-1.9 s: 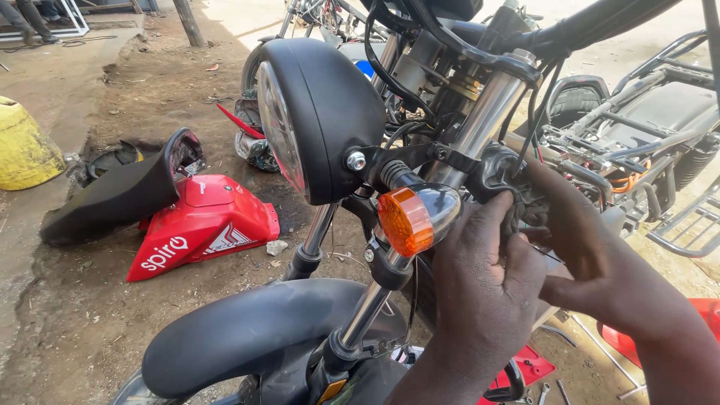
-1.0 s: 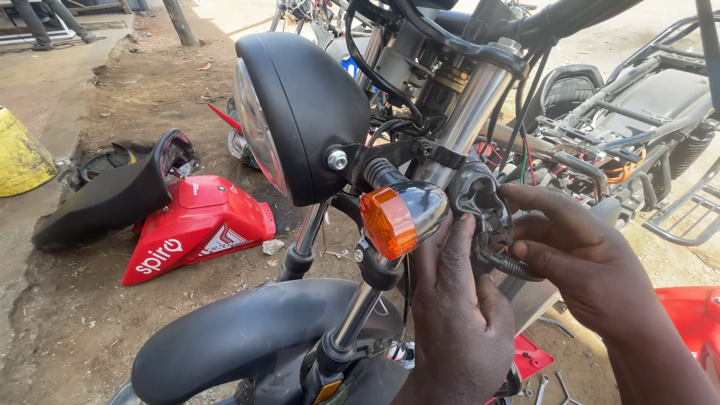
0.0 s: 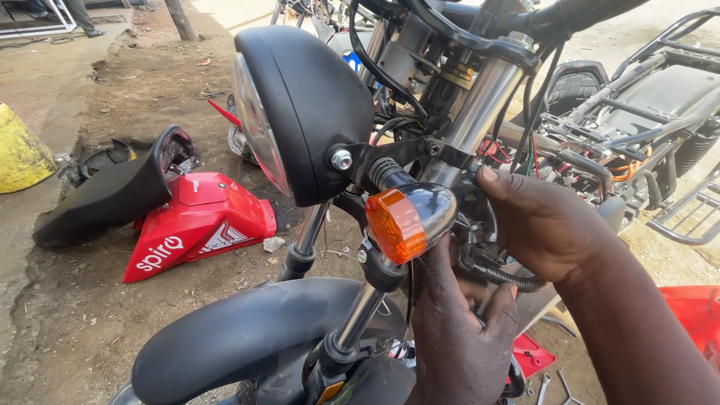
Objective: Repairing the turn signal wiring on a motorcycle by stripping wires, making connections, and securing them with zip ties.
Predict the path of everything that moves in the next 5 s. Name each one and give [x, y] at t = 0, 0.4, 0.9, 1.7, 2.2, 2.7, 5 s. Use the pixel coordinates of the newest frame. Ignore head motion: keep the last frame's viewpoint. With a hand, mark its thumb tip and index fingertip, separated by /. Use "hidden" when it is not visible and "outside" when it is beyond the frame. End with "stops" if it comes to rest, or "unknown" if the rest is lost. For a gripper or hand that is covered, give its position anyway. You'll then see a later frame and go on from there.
wiring harness with black connector sleeve: [475, 216] [470, 221] [465, 223] [473, 217] [469, 208] [464, 188] hidden
left hand: [510, 290]/[446, 223] [467, 254]/[466, 230] [470, 257]/[488, 255] [485, 249]/[484, 230] [488, 277]/[461, 231] [498, 302]/[448, 215] [345, 204]/[358, 170]
right hand: [482, 177]/[446, 186] [474, 195]/[484, 169] [483, 188]/[468, 168] [508, 280]/[494, 226] [498, 237]/[504, 209] [473, 227]/[456, 199] unknown

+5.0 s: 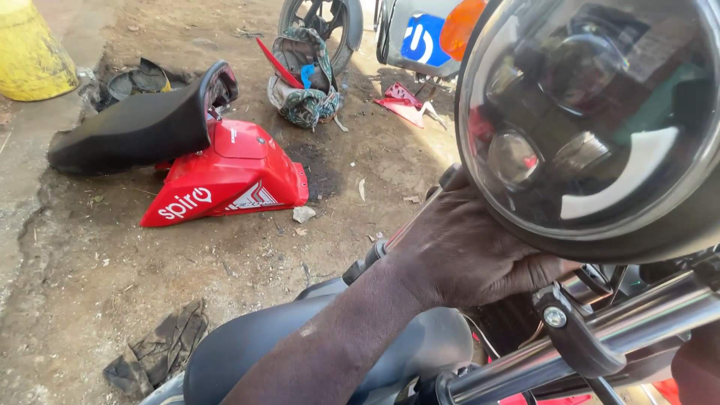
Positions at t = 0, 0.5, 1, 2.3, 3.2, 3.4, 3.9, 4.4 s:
left hand: [567, 253]/[587, 201] [603, 254]/[622, 208] outside outside outside outside outside outside

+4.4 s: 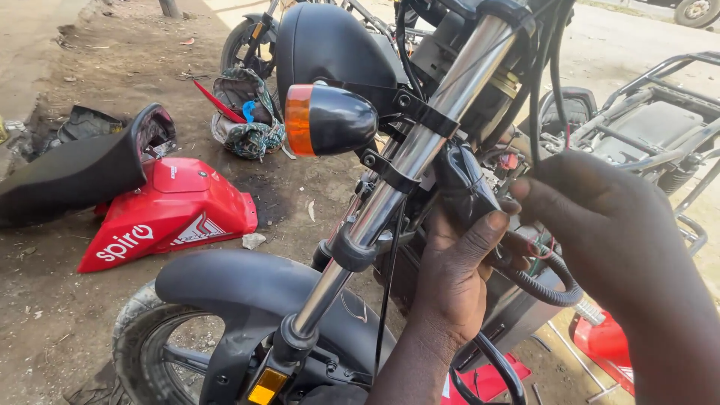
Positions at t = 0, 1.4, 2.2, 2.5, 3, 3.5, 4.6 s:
wiring harness with black connector sleeve: [468, 191] [504, 173] [495, 171] [500, 165] [489, 168] [505, 172] [500, 170]
left hand: [502, 217]/[477, 174] [521, 212]/[468, 177] [511, 205]/[464, 196] [517, 207]/[477, 182] [512, 204]/[476, 188] [508, 195]/[487, 173] [503, 188]/[476, 189]
right hand: [519, 187]/[544, 221] [546, 171]/[514, 136] [521, 183]/[529, 164] [528, 170]/[518, 149] [520, 177]/[517, 159] [545, 181]/[522, 149] [541, 191]/[516, 160]

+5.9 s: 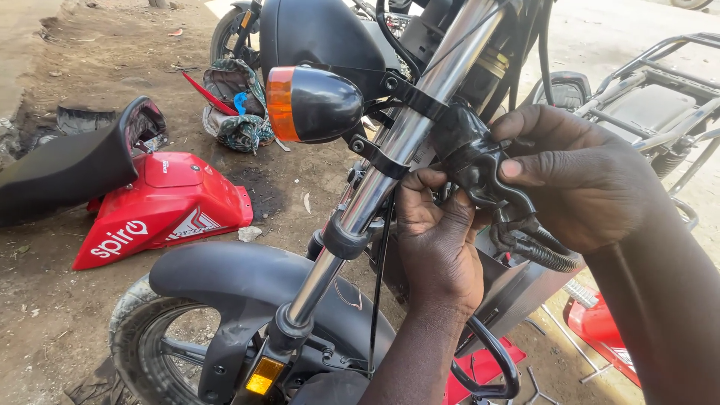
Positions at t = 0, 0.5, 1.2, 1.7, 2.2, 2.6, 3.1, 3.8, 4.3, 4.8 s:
wiring harness with black connector sleeve: [478, 163] [480, 152] [466, 151] [491, 163] [481, 164] [478, 167] [474, 167] [481, 162] [476, 171] [445, 166]
left hand: [468, 192]/[441, 183] [481, 190]/[459, 179] [487, 187]/[464, 189] [491, 210]/[451, 184] [488, 205]/[448, 196] [485, 206]/[450, 198] [484, 205]/[460, 211] [518, 227]/[478, 203] [468, 198]/[459, 207] [464, 200]/[428, 160]
right hand: [509, 173]/[500, 139] [522, 178]/[497, 144] [510, 181]/[501, 162] [544, 162]/[513, 142] [515, 170]/[495, 148] [505, 176]/[509, 157] [508, 178]/[504, 158] [547, 216]/[527, 158] [530, 261]/[552, 251] [487, 183]/[485, 163]

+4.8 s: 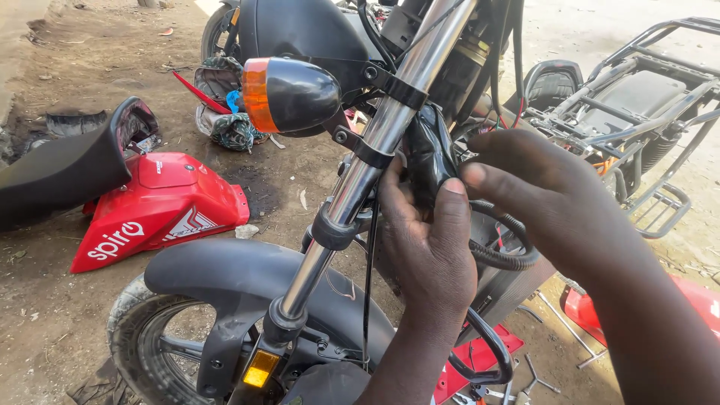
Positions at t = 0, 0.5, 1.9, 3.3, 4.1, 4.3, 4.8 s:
wiring harness with black connector sleeve: [431, 155] [434, 148] [430, 151] [434, 149] [433, 144] [428, 140] [430, 149]
left hand: [448, 188]/[413, 150] [461, 192]/[431, 145] [461, 179]/[397, 148] [436, 169]/[421, 164] [438, 186]/[447, 162] [436, 179]/[432, 157] [422, 179]/[405, 140]
right hand: [471, 170]/[471, 151] [446, 159]/[454, 152] [455, 164]/[460, 140] [473, 167]/[461, 168] [480, 180]/[455, 164] [474, 181]/[445, 170] [469, 168]/[440, 112]

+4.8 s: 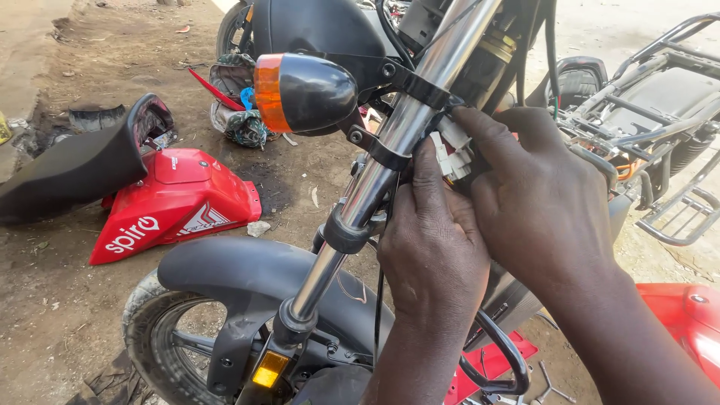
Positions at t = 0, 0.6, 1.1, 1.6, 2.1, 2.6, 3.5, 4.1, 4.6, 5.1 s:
wiring harness with black connector sleeve: [452, 153] [464, 157] [463, 153] [459, 151] [458, 150] [453, 152] [467, 156] [465, 157] [465, 151] [464, 145]
left hand: [443, 184]/[426, 143] [445, 195]/[428, 146] [490, 177]/[439, 168] [443, 176]/[438, 192] [476, 174]/[446, 187] [458, 176]/[451, 185] [446, 191]/[451, 151] [457, 205]/[445, 143] [473, 199]/[452, 154] [474, 186]/[463, 163]
right hand: [494, 173]/[463, 113] [517, 170]/[479, 151] [509, 203]/[485, 161] [506, 210]/[486, 157] [496, 186]/[476, 183] [471, 178]/[466, 181] [503, 185]/[484, 165] [494, 178]/[482, 151] [495, 187]/[478, 162] [521, 202]/[502, 180]

